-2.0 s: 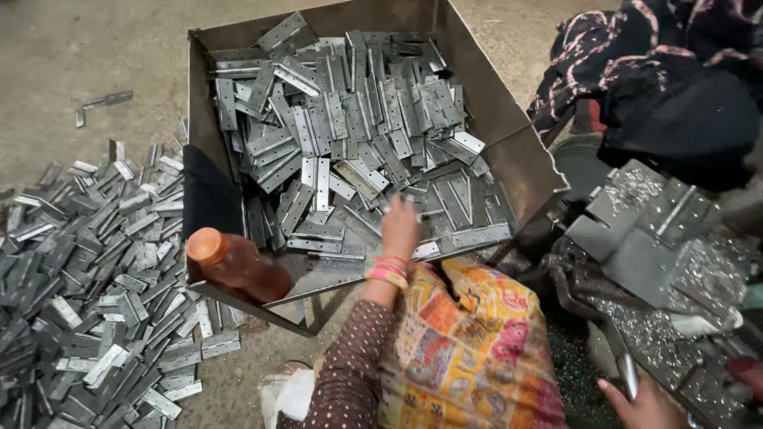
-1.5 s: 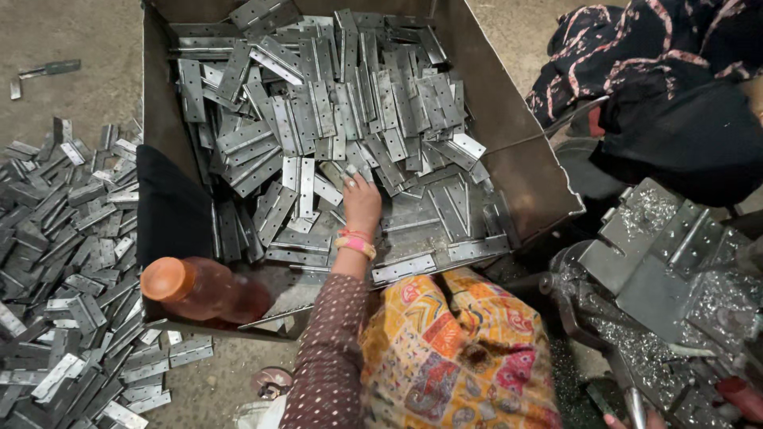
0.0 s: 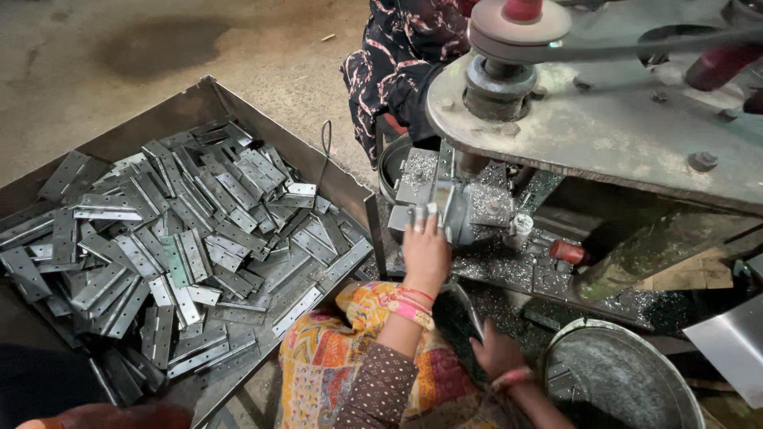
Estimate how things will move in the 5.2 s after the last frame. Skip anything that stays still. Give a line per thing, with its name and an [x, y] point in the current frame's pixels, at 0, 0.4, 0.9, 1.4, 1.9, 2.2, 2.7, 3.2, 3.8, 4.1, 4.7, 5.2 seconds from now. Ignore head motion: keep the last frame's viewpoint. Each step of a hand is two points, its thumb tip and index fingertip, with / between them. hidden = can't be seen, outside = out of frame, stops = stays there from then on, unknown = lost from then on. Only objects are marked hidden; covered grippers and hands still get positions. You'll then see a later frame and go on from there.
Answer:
steel butt hinge: [442, 206] [440, 192] [440, 193] [443, 187] [443, 176] [443, 190] [449, 224] [449, 222] [441, 208] [440, 195] [442, 185] [442, 180]
bent metal drill press lever: [472, 315] [474, 289] [475, 302] [474, 314] [472, 313] [469, 287] [473, 296] [470, 294] [470, 311] [471, 292] stops
left hand: [447, 242]/[440, 228] [447, 234]/[442, 228] [448, 238]/[445, 229] [450, 229]/[449, 227] [445, 215]/[446, 215] [451, 247]/[448, 241] [450, 240]/[451, 228] [444, 251]/[432, 232] [443, 242]/[437, 235] [444, 229]/[440, 225] [451, 233]/[448, 230] [445, 224]/[444, 220]
right hand: [469, 327]/[486, 322] [468, 319]/[489, 307] [467, 328]/[488, 315] [470, 334]/[489, 323] [465, 334]/[485, 319] [476, 300]/[497, 284] [484, 292]/[513, 276] [480, 296]/[506, 278] [462, 333]/[483, 307] [466, 321]/[481, 300] [463, 325]/[485, 308] [466, 326]/[488, 312]

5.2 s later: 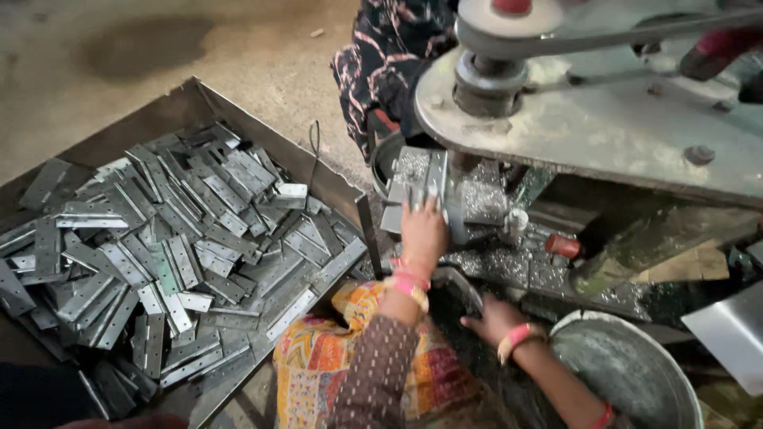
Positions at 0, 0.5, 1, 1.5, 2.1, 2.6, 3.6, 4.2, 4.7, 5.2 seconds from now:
steel butt hinge: [217, 259] [217, 259] [217, 259] [222, 250] [427, 225] [433, 209] [432, 195] [436, 184] [435, 175] [435, 190]
bent metal drill press lever: [467, 292] [481, 314] [518, 285] [529, 293] [473, 290] [469, 286] [470, 309] [469, 311] [471, 298] [464, 285]
left hand: [439, 222]/[438, 218] [445, 230]/[440, 226] [261, 254]/[249, 237] [242, 257]/[237, 251] [414, 250]/[392, 224] [446, 240]/[436, 226] [444, 225]/[436, 221] [446, 222]/[444, 220] [439, 211]/[438, 212] [444, 238]/[441, 234]
right hand: [464, 323]/[485, 309] [473, 330]/[489, 312] [496, 305]/[509, 275] [504, 302]/[519, 277] [471, 315]/[492, 305] [465, 317]/[489, 301] [463, 322]/[484, 308] [463, 325]/[482, 308] [462, 323]/[483, 310] [471, 301]/[493, 288]

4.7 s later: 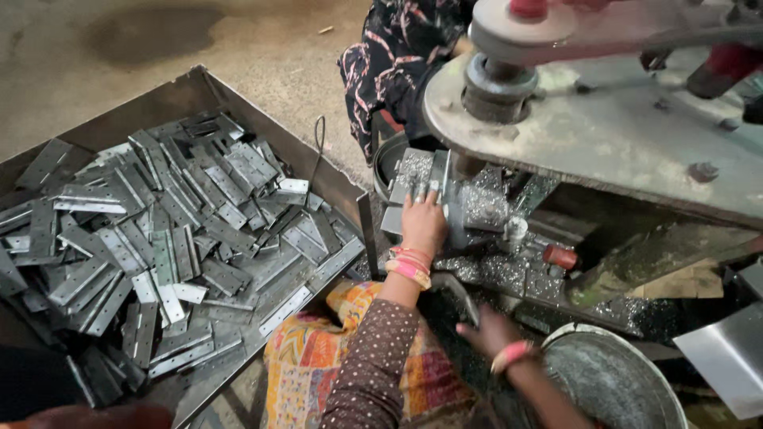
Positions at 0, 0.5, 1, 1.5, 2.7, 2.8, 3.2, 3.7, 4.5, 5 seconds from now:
steel butt hinge: [438, 178] [436, 193] [447, 219] [440, 223] [433, 200] [435, 194] [438, 184] [438, 177] hidden hidden
steel butt hinge: [185, 253] [185, 253] [185, 253] [185, 253] [185, 253] [185, 253] [185, 253] [185, 253] [184, 248] [203, 260]
bent metal drill press lever: [466, 303] [460, 290] [462, 295] [459, 291] [461, 313] [464, 303] [464, 313] [462, 318] [495, 283] [513, 296]
left hand: [439, 215]/[438, 215] [443, 242]/[439, 237] [445, 243]/[445, 231] [433, 247]/[422, 232] [437, 239]/[432, 230] [439, 237]/[434, 228] [445, 232]/[443, 226] [440, 217]/[439, 213] [220, 249]/[198, 236] [234, 271]/[219, 260]
right hand: [455, 327]/[477, 315] [466, 306]/[489, 294] [472, 300]/[507, 275] [472, 301]/[497, 279] [455, 337]/[475, 322] [456, 330]/[478, 312] [457, 336]/[476, 327] [455, 332]/[476, 317] [479, 301]/[505, 295] [495, 310]/[518, 302]

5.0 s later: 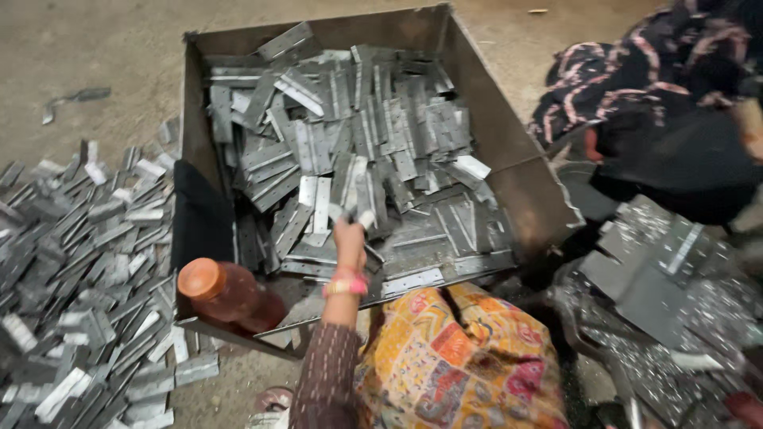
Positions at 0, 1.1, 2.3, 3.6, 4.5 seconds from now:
steel butt hinge: [356, 191] [642, 277] [649, 264] [660, 241] [675, 331]
bent metal drill press lever: [628, 399] [581, 362] [583, 364] [573, 375] [599, 374]
left hand: [371, 213]/[362, 196] [609, 306]/[594, 292] [602, 295]/[600, 284] [615, 274]/[607, 273] [620, 336]/[632, 321]
right hand: [598, 400]/[628, 408] [563, 390]/[594, 394] [557, 392]/[592, 389] [554, 398]/[582, 399] [611, 384]/[668, 388]

